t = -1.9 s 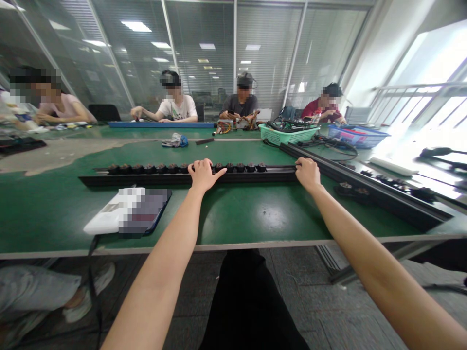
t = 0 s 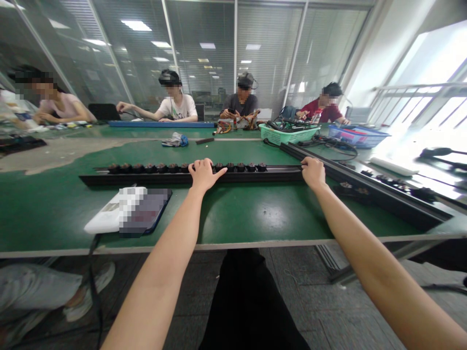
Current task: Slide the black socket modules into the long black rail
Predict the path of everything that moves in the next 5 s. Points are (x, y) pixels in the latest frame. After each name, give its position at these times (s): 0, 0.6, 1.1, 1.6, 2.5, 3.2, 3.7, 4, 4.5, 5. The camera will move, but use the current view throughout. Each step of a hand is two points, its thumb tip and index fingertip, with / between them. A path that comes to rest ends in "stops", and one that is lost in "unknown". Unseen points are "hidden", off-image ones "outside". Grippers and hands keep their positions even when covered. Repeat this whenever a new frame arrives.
black socket module: (304, 168) (307, 169) (315, 168) (320, 172) (329, 181) stops
right hand: (305, 167)/(299, 164) (307, 167)/(302, 164) (315, 168)/(309, 164) (312, 170)/(315, 169) (260, 174)/(253, 165) (264, 169)/(255, 166) (263, 168)/(255, 166) (265, 169)/(258, 167) stops

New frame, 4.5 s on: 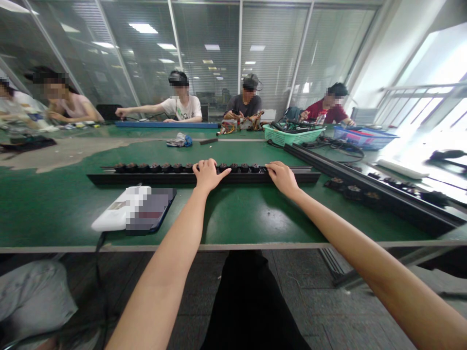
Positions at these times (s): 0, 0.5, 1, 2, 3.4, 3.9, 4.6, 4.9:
black socket module: (269, 169) (271, 169) (271, 169) (277, 169) stops
right hand: (270, 169)/(263, 168) (270, 169)/(264, 168) (271, 170)/(264, 169) (277, 168)/(271, 168) (279, 169)/(271, 166) stops

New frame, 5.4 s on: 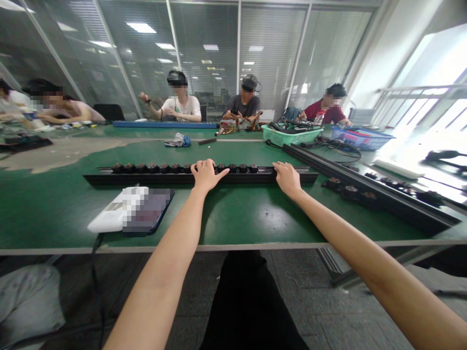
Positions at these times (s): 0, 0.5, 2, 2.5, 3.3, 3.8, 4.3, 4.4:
black socket module: (278, 169) (281, 170) (286, 170) stops
right hand: (280, 171)/(271, 165) (283, 171)/(274, 165) (286, 168)/(279, 166) (285, 168)/(281, 160) (287, 168)/(279, 168) stops

